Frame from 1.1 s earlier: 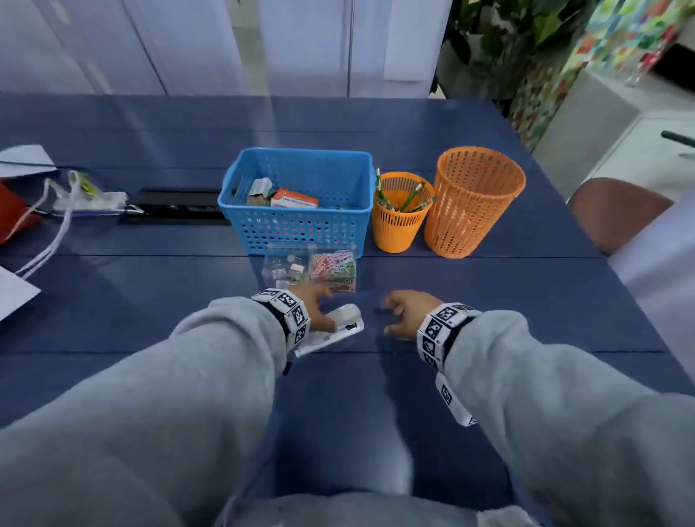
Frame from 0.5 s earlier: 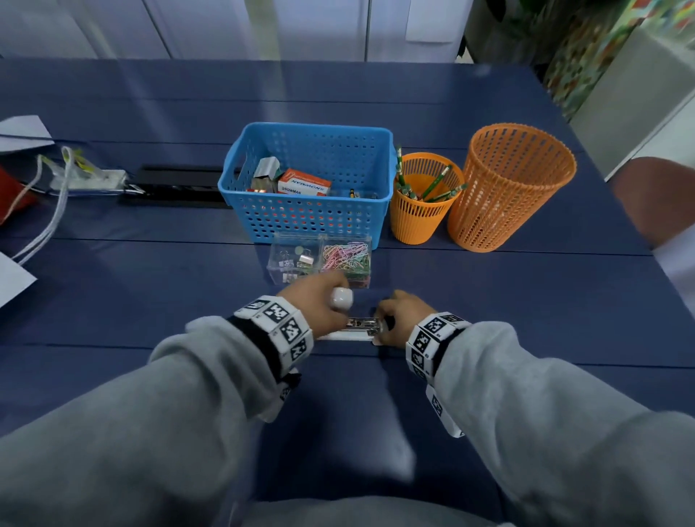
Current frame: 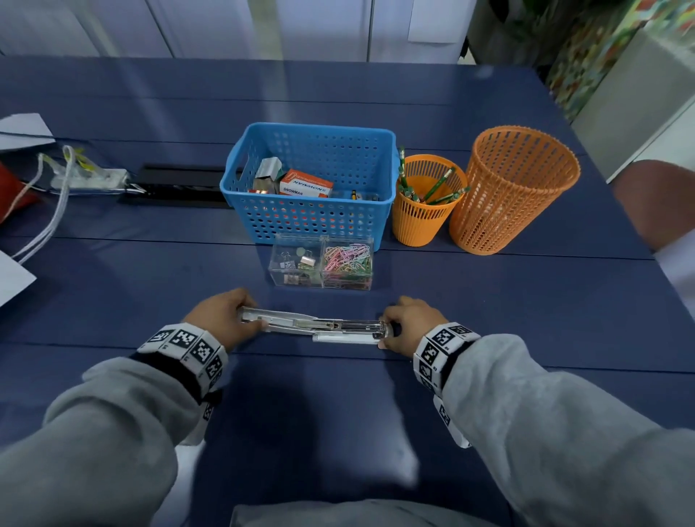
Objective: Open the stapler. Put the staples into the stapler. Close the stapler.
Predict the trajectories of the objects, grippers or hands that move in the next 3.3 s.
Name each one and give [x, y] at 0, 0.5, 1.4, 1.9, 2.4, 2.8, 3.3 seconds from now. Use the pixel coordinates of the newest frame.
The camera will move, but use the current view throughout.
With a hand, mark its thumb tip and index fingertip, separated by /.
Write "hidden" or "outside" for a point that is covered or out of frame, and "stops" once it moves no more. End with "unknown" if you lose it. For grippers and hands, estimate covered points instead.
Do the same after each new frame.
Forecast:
white stapler: [331, 328] [336, 331] [333, 330] [342, 330] [322, 332] [331, 326] [371, 329]
left hand: [266, 323]/[254, 315] [335, 338]/[349, 310] [345, 337]/[359, 310] [351, 326]/[351, 319] [265, 344]/[267, 320] [290, 321]/[284, 301] [376, 336]/[375, 314]
right hand: [378, 344]/[384, 325] [409, 345]/[408, 307] [377, 321]/[376, 319] [371, 316]/[370, 312] [369, 324]/[368, 317] [375, 334]/[378, 323] [386, 342]/[387, 325]

